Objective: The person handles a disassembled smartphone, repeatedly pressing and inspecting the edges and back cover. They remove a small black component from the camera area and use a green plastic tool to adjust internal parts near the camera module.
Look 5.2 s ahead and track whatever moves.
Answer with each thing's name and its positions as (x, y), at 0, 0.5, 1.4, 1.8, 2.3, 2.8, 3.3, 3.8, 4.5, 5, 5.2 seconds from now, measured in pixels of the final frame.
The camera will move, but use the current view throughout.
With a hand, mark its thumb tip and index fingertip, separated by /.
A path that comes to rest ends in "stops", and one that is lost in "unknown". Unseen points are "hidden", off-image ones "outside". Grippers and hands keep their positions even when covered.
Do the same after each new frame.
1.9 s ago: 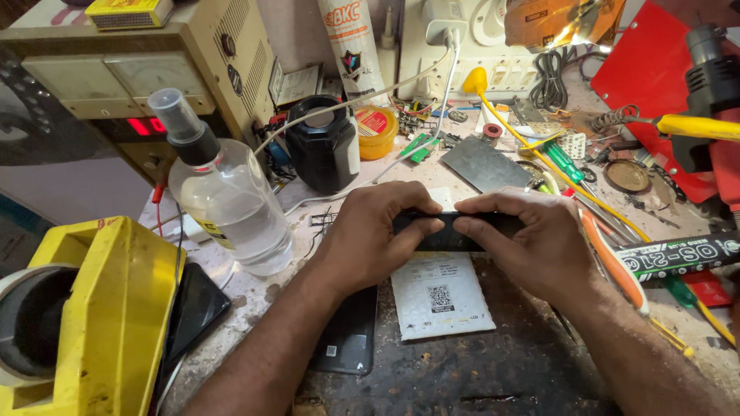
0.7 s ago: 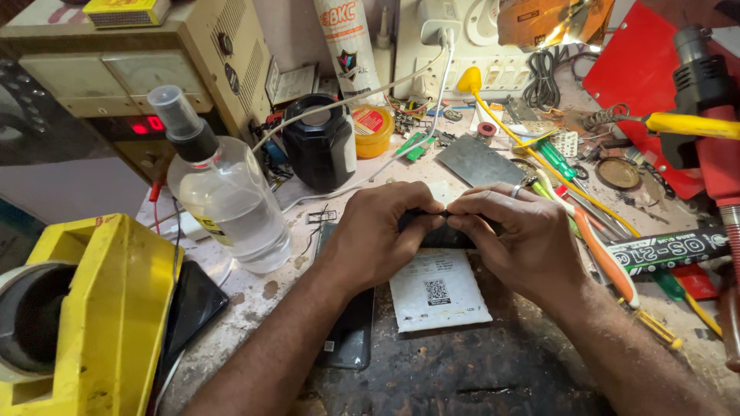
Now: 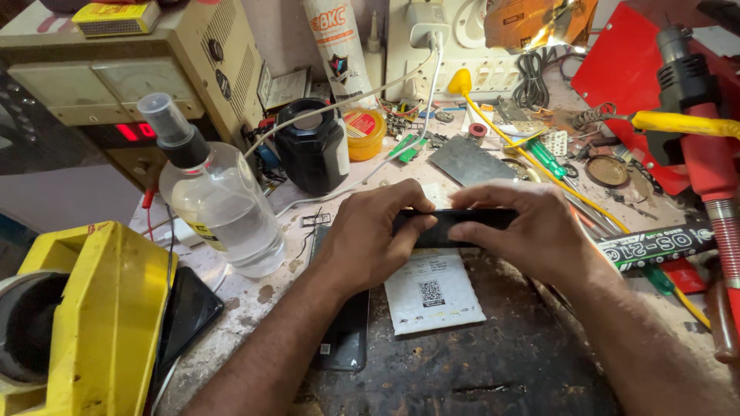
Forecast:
black smartphone without back cover: (444, 226) (448, 222) (461, 172) (433, 211) (434, 215) (436, 212) (446, 218) (429, 202) (438, 204) (448, 209) (437, 213)
left hand: (428, 223)/(423, 211) (430, 238)/(423, 221) (470, 242)/(451, 179) (446, 204)/(417, 168) (455, 208)/(419, 160) (457, 211)/(422, 162) (461, 218)/(434, 157) (445, 205)/(412, 158) (452, 212)/(417, 159) (458, 223)/(428, 162) (455, 214)/(422, 157)
right hand: (460, 236)/(461, 207) (475, 225)/(473, 209) (511, 171)/(497, 136) (494, 204)/(458, 172) (491, 209)/(462, 191) (495, 209)/(469, 192) (508, 216)/(488, 201) (482, 218)/(469, 166) (486, 219)/(478, 166) (493, 216)/(487, 187) (499, 205)/(484, 177)

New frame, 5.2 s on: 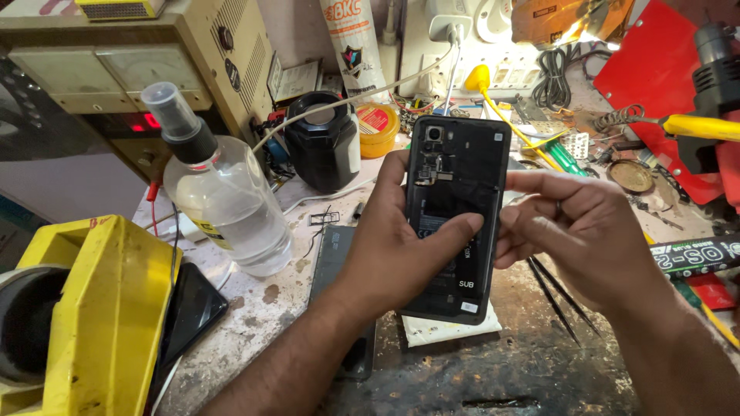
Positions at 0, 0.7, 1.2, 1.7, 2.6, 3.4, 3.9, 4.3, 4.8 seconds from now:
black smartphone without back cover: (453, 218) (456, 222) (443, 213) (432, 208) (406, 191) (402, 192) (467, 184) (474, 193) (465, 207)
left hand: (475, 221)/(440, 160) (477, 225)/(439, 153) (469, 212)/(427, 149) (452, 200)/(411, 152) (426, 179)/(383, 137) (416, 175)/(385, 136) (420, 173)/(448, 155) (418, 171)/(447, 192) (412, 165)/(441, 165)
right hand: (518, 212)/(502, 182) (522, 214)/(504, 203) (503, 206)/(478, 197) (486, 218)/(456, 194) (474, 219)/(441, 197) (462, 261)/(434, 225) (512, 188)/(484, 182) (502, 201)/(484, 175) (496, 211)/(472, 179)

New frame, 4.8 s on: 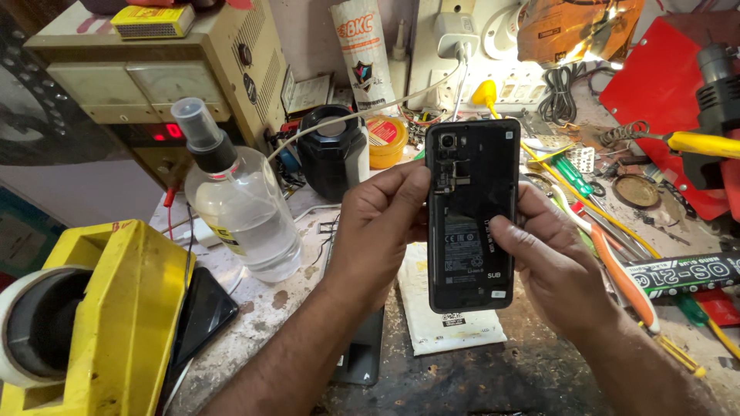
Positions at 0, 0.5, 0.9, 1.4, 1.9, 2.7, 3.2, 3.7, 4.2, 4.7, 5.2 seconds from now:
black smartphone without back cover: (472, 216) (483, 234) (479, 238) (462, 243) (463, 212) (457, 226) (455, 233) (458, 236) (469, 250) stops
left hand: (420, 175)/(449, 175) (435, 184)/(456, 201) (423, 191)/(441, 182) (421, 168)/(444, 187) (470, 227)/(472, 201) (474, 246)/(460, 211) (455, 238)/(455, 225) (462, 238)/(461, 229) (472, 247)/(470, 239) (470, 248)/(467, 242) (471, 245)/(463, 242)
right hand: (501, 220)/(478, 190) (510, 209)/(483, 186) (501, 217)/(475, 193) (483, 227)/(459, 203) (546, 203)/(535, 159) (526, 200)/(507, 195) (513, 211)/(489, 213) (509, 224)/(488, 222) (520, 238)/(496, 233) (515, 240)/(496, 232) (496, 246)/(490, 238)

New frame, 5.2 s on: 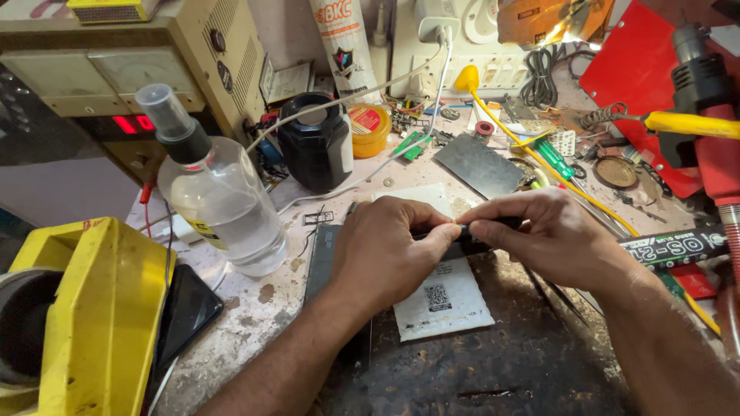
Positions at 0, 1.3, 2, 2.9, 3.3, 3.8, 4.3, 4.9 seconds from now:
black smartphone without back cover: (454, 238) (457, 232) (463, 232) (468, 232) (473, 200) (492, 192) (491, 195) (491, 182)
left hand: (454, 231)/(447, 228) (454, 216)/(453, 216) (456, 217)/(453, 217) (468, 215)/(461, 211) (477, 220)/(468, 197) (479, 228)/(476, 202) (472, 228)/(469, 208) (469, 226)/(427, 126)
right hand: (480, 231)/(475, 224) (487, 216)/(483, 216) (476, 220)/(469, 218) (484, 215)/(477, 215) (504, 218)/(510, 182) (511, 226)/(526, 202) (519, 224)/(532, 199) (543, 199)/(557, 184)

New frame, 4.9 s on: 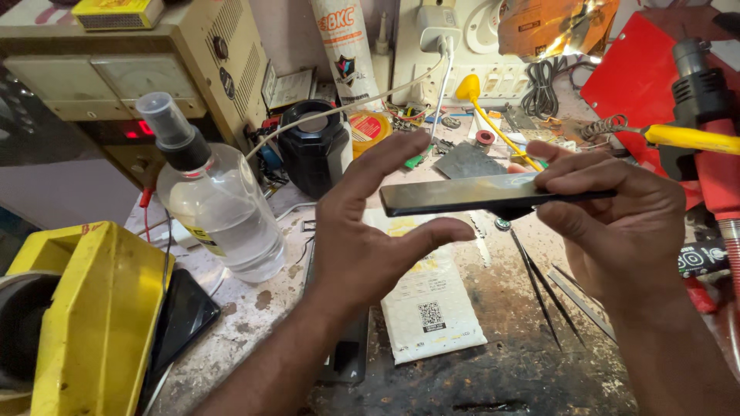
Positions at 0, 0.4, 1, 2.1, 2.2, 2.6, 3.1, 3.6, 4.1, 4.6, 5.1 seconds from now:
black smartphone without back cover: (491, 194) (439, 194) (434, 209) (440, 215) (441, 216) (447, 219) (446, 217) (446, 213) (440, 212) (435, 204) (438, 204)
left hand: (469, 239)/(428, 137) (427, 209)/(392, 152) (452, 241)/(413, 177) (466, 240)/(432, 193) (468, 241)/(431, 194) (467, 243)/(435, 199) (463, 237)/(434, 197) (461, 230)/(431, 192) (459, 232)/(428, 190) (451, 223)/(425, 186) (451, 224)/(421, 184)
right hand: (544, 212)/(558, 198) (491, 221)/(500, 199) (467, 243)/(469, 220) (475, 239)/(476, 221) (478, 234)/(479, 220) (475, 249)/(475, 224) (493, 243)/(473, 212) (464, 253)/(468, 202) (476, 233)/(473, 212) (490, 218)/(474, 192) (486, 219)/(470, 195)

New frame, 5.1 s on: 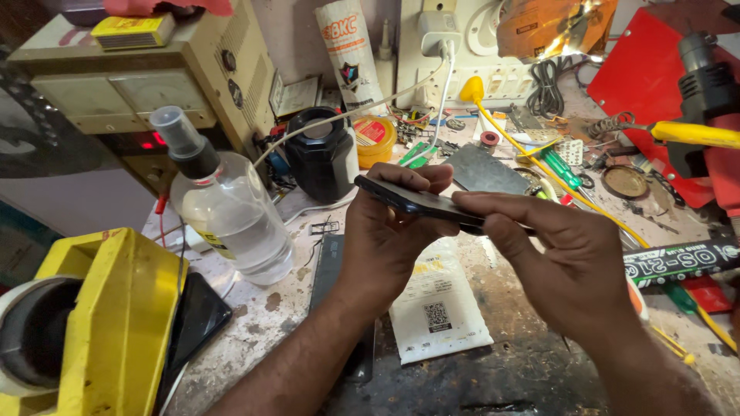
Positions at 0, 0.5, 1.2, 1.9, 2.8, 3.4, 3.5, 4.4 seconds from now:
black smartphone without back cover: (438, 207) (437, 206) (429, 199) (428, 199) (407, 192) (411, 193) (413, 193) (407, 189)
left hand: (452, 227)/(421, 188) (447, 225)/(418, 184) (437, 214)/(405, 178) (407, 205)/(395, 174) (402, 210)/(382, 162) (420, 216)/(387, 162) (424, 216)/(389, 163) (398, 200)/(380, 165)
right hand: (485, 221)/(470, 198) (487, 230)/(479, 202) (489, 230)/(482, 193) (485, 240)/(489, 197) (495, 236)/(502, 193) (495, 231)/(501, 200) (495, 228)/(502, 201) (510, 216)/(514, 187)

